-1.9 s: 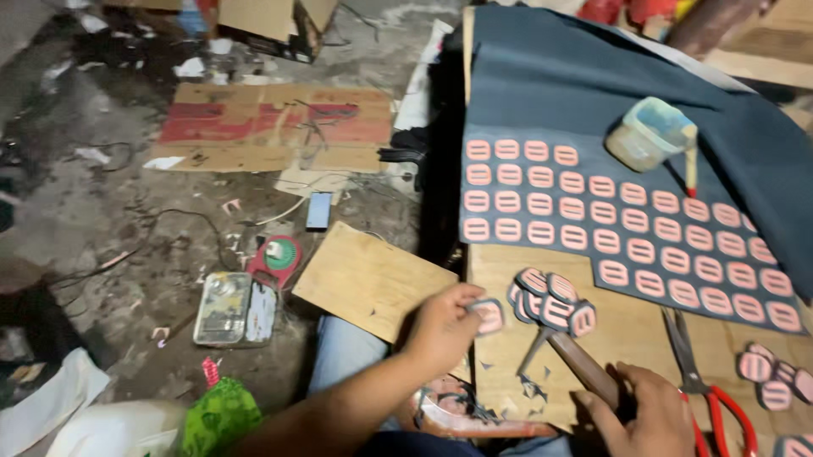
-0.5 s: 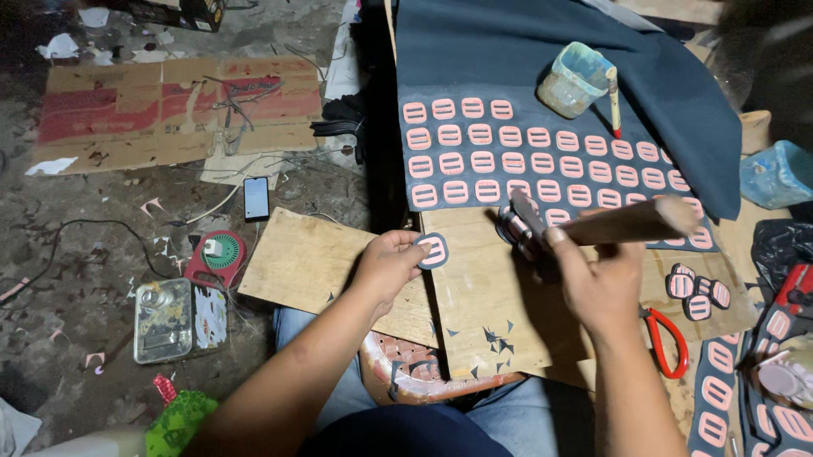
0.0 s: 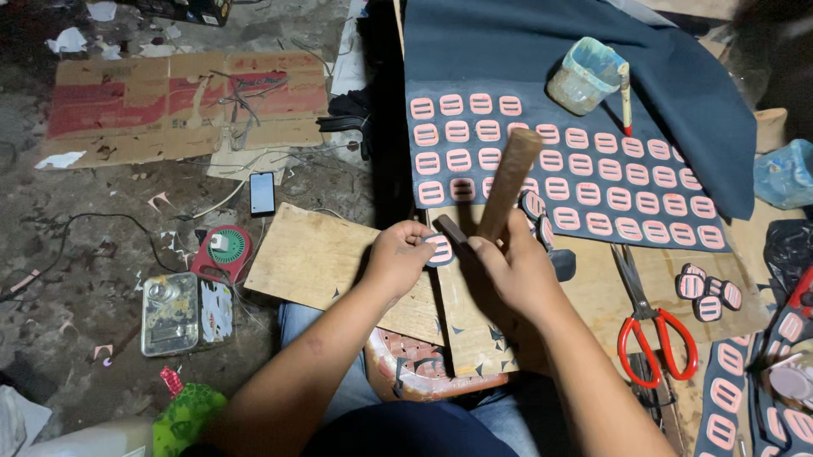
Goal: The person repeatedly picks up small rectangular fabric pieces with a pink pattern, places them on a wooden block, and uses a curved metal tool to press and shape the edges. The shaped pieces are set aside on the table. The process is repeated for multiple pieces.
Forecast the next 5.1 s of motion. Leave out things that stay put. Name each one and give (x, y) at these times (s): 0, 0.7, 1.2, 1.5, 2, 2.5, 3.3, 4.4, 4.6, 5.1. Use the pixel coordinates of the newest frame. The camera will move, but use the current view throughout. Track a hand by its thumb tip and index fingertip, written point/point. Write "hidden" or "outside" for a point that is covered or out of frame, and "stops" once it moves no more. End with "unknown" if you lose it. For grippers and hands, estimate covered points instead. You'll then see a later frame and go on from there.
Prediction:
wooden-handled hammer with curved metal head: (498, 209) (461, 200) (452, 199) (454, 193) (452, 189) (452, 193) (455, 196) (456, 190) (457, 192) (462, 194)
left hand: (436, 245)/(435, 238) (434, 239)/(430, 234) (431, 240)/(425, 238) (431, 239)/(426, 235) (434, 239)/(428, 240) (435, 242)/(427, 240) (431, 237)/(422, 234) (428, 236)/(425, 237) stops
right hand: (480, 235)/(494, 214) (464, 246)/(475, 217) (461, 244)/(467, 212) (461, 237)/(467, 205) (466, 236)/(468, 198) (465, 236)/(467, 201) (466, 239)/(465, 207) (468, 234)/(469, 209) (470, 236)/(469, 205) (471, 239)/(471, 212)

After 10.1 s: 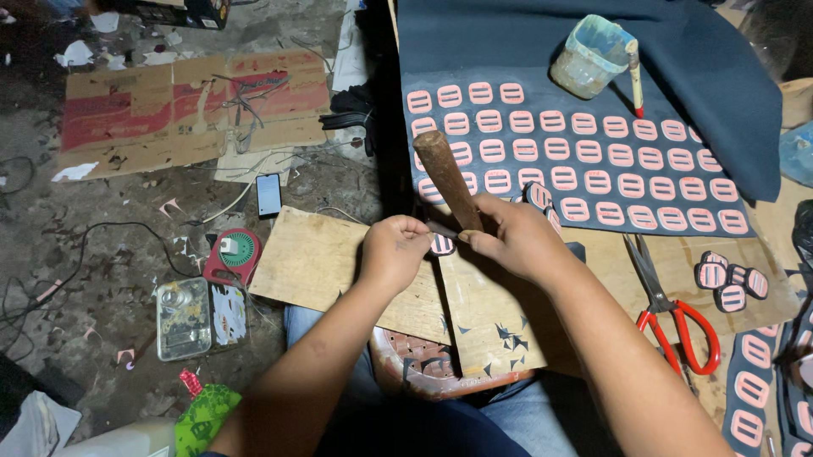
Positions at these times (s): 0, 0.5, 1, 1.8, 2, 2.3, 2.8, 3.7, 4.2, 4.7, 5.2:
right hand: (465, 240)/(464, 209) (471, 240)/(469, 212) (469, 242)/(469, 211) (465, 241)/(470, 218) (465, 242)/(467, 217) (467, 239)/(468, 215) (467, 243)/(470, 216) (473, 246)/(478, 221) (469, 239)/(470, 213) stops

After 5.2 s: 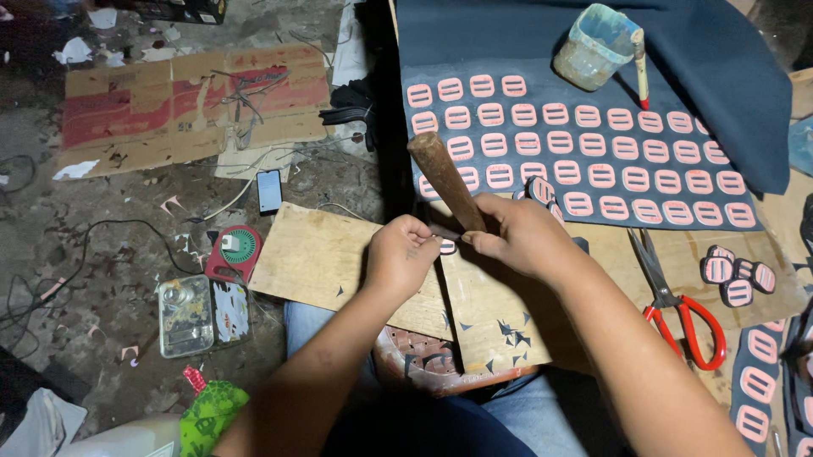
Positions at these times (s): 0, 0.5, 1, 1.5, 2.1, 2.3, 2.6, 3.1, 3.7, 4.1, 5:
wooden-handled hammer with curved metal head: (453, 193) (577, 305) (513, 440) (468, 395) (419, 361) (414, 361) (423, 360) (415, 352) (414, 346) (414, 351) (419, 341)
pink buckle piece with dark fabric backing: (445, 246) (424, 299) (399, 385) (399, 374) (392, 337) (391, 340) (385, 332) (384, 328) stops
left hand: (440, 239)/(429, 236) (412, 304)/(422, 288) (391, 387)/(392, 375) (399, 375)/(399, 363) (390, 334)/(381, 335) (389, 334)/(381, 333) (384, 333)/(380, 316) (385, 325)/(376, 328) (381, 327)/(371, 321) (380, 325)/(373, 327) (382, 322)/(373, 315)
right hand: (471, 243)/(470, 213) (540, 308)/(553, 282) (549, 426)/(524, 399) (455, 389)/(448, 381) (414, 358)/(415, 336) (404, 368)/(405, 328) (412, 358)/(420, 321) (407, 350)/(416, 315) (406, 352)/(408, 319) (408, 349)/(408, 316) (406, 347)/(414, 310)

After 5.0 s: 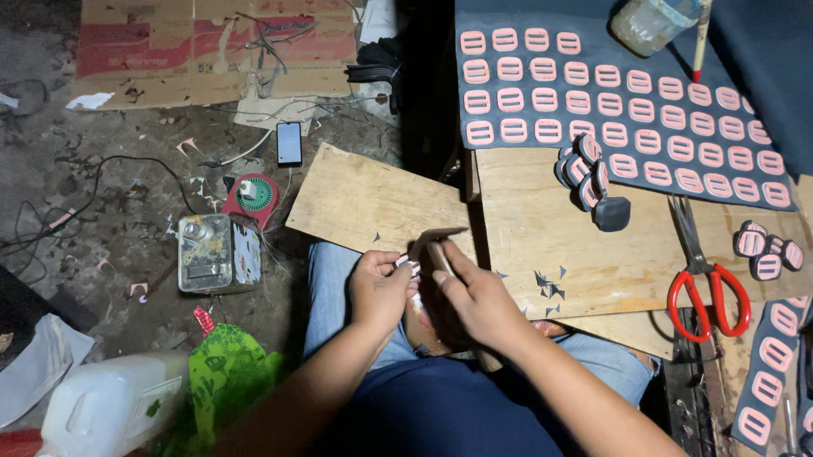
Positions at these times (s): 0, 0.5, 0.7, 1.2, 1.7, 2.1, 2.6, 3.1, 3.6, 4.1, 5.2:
wooden-handled hammer with curved metal head: (451, 279) (449, 288) (462, 273) (463, 268) (453, 276) (450, 283) (545, 305) (612, 330) (608, 332) (618, 324) (602, 295)
pink buckle piece with dark fabric backing: (408, 267) (406, 264) (407, 258) (409, 253) (403, 252) (404, 250) (445, 250) (542, 293) (566, 297) (566, 335) (540, 281)
left hand: (409, 263)/(400, 256) (403, 263)/(395, 261) (400, 259)/(403, 265) (412, 272)/(408, 245) (415, 272)/(400, 243) (418, 273)/(402, 240) (439, 255)/(443, 246) (506, 281)/(508, 286) (525, 296)/(529, 290) (533, 338)/(528, 332) (497, 289)/(512, 281)
right hand: (439, 282)/(446, 250) (440, 276)/(440, 243) (452, 271)/(451, 241) (453, 266)/(459, 233) (444, 274)/(442, 246) (442, 275)/(445, 244) (534, 296)/(527, 282) (603, 323)/(589, 308) (614, 323)/(595, 304) (609, 323)/(592, 306) (569, 295)/(581, 260)

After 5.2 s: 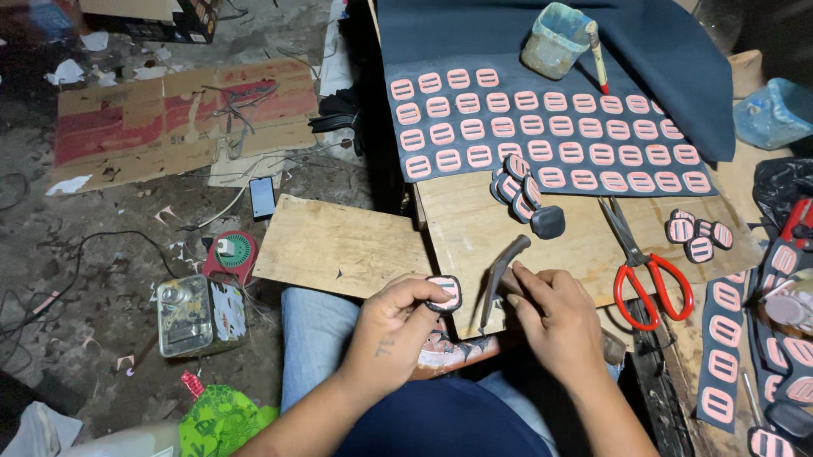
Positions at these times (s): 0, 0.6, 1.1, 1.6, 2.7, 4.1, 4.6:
wooden-handled hammer with curved metal head: (540, 298) (540, 301) (549, 301) (549, 301) (549, 301) (510, 293) (430, 170)
pink buckle piece with dark fabric backing: (442, 293) (457, 300) (465, 318) (609, 260) (662, 229) stops
pink buckle piece with dark fabric backing: (547, 222) (547, 222) (547, 222) (547, 222) (460, 280) (427, 221) (429, 219)
left hand: (437, 307)/(447, 297) (450, 316)/(439, 274) (459, 329)/(458, 301) (418, 292)/(411, 269) (457, 290)/(469, 284) (422, 220)/(422, 214) (428, 209)/(425, 207)
right hand: (514, 302)/(518, 269) (510, 298)/(517, 268) (480, 324)/(480, 325) (623, 261)/(621, 250) (490, 307)/(485, 289) (488, 288)/(498, 256) (445, 206)/(455, 180)

